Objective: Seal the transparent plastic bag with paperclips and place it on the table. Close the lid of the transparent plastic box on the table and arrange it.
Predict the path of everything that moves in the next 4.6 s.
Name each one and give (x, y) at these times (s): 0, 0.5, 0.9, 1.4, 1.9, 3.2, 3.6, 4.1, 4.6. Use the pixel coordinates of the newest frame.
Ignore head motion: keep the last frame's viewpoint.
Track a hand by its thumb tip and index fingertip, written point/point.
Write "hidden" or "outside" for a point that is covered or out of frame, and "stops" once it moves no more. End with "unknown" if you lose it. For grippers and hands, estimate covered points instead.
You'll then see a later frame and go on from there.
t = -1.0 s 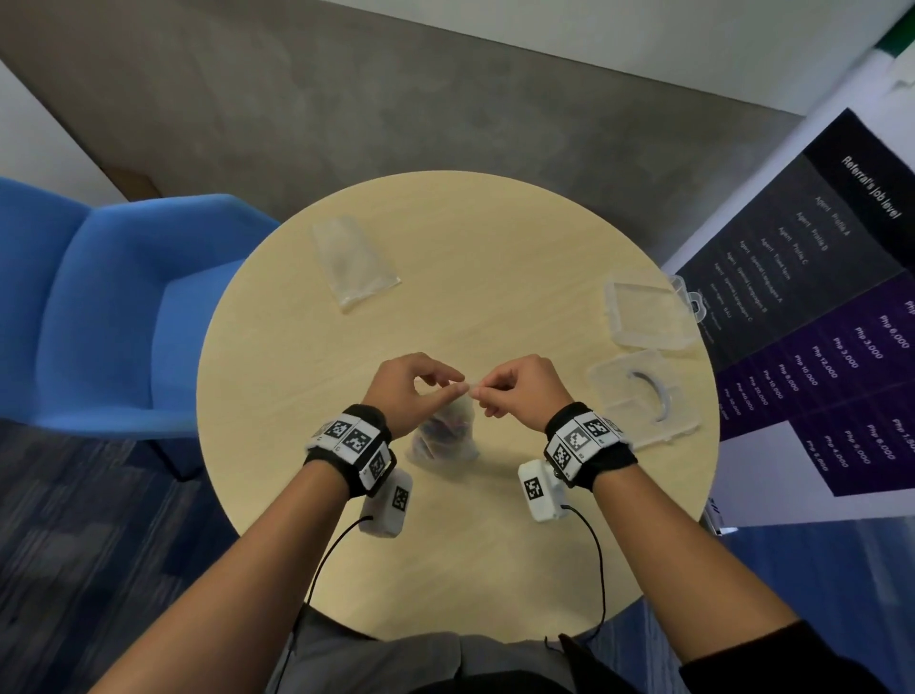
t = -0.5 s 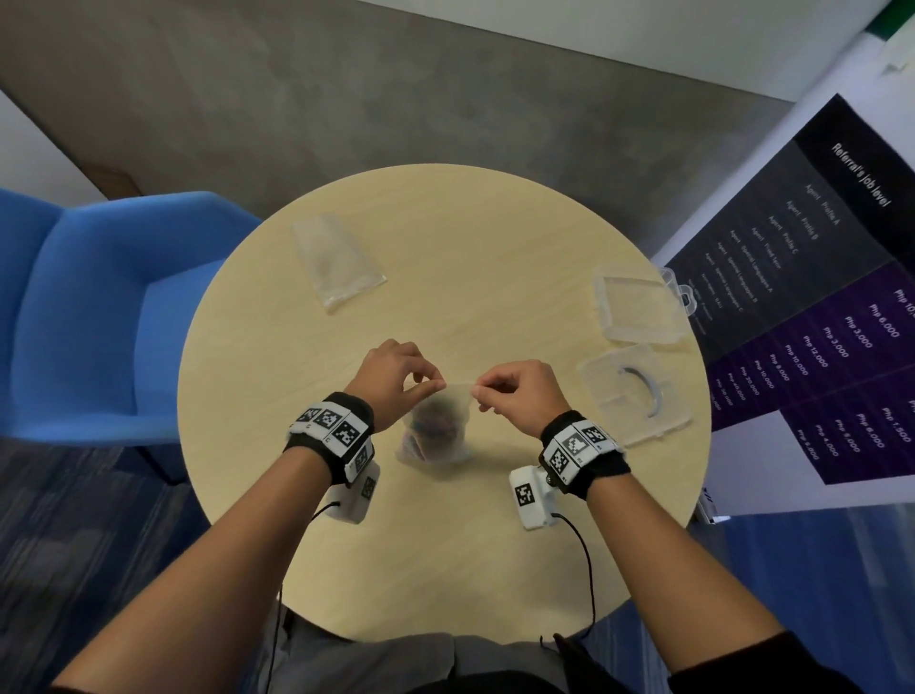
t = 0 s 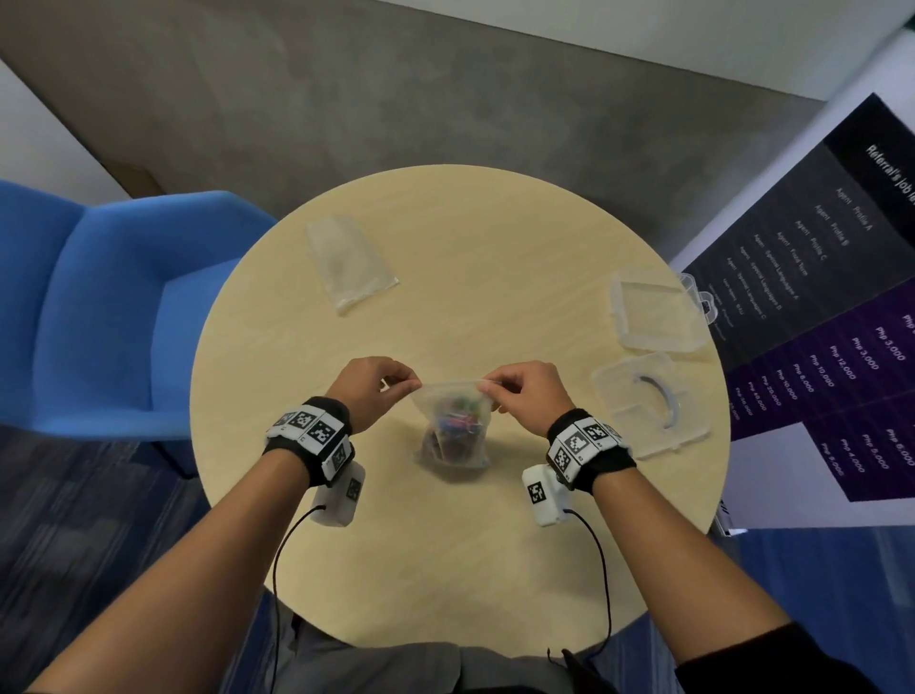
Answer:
clear bag of colorful paperclips: (453, 426) (456, 418) (462, 406) stops
empty clear plastic bag: (350, 263) (350, 263) (349, 254) (354, 253) (494, 324) (566, 436) (560, 435) (577, 439) (577, 439)
transparent plastic box: (658, 312) (658, 312) (655, 304) (602, 277) (540, 420) (541, 441) stops
clear lid with gray handle: (649, 403) (649, 403) (649, 403) (649, 403) (649, 403) (649, 403) (628, 427) (644, 390) (520, 423)
left hand: (417, 380)/(416, 384) (420, 382)/(418, 383) (360, 313)/(352, 281) (333, 256)/(335, 286) (475, 330)/(457, 321) (527, 433)/(536, 411) (508, 425)/(517, 420) (496, 395)/(520, 395) (520, 388)/(516, 365)
right hand: (481, 385)/(479, 389) (490, 390)/(491, 394) (614, 329)/(640, 308) (596, 315)/(599, 328) (584, 462)/(576, 475) (653, 402)/(705, 401) (657, 450)/(699, 443) (675, 392)/(681, 372) (545, 421)/(561, 391)

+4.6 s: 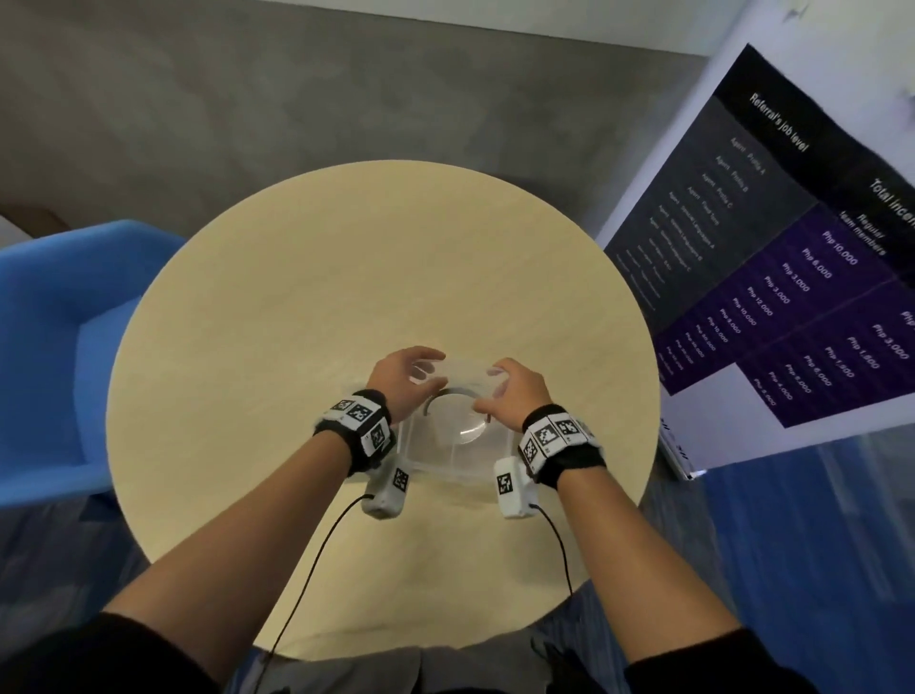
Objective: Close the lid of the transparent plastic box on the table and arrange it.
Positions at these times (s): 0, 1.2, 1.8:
transparent plastic box: (456, 432) (481, 424) (479, 423)
clear lid with gray handle: (457, 411) (480, 397) (480, 407)
left hand: (447, 377)/(442, 355) (450, 352)/(432, 337) (439, 396)/(420, 378)
right hand: (476, 405)/(490, 373) (520, 396)/(522, 390) (524, 417)/(540, 407)

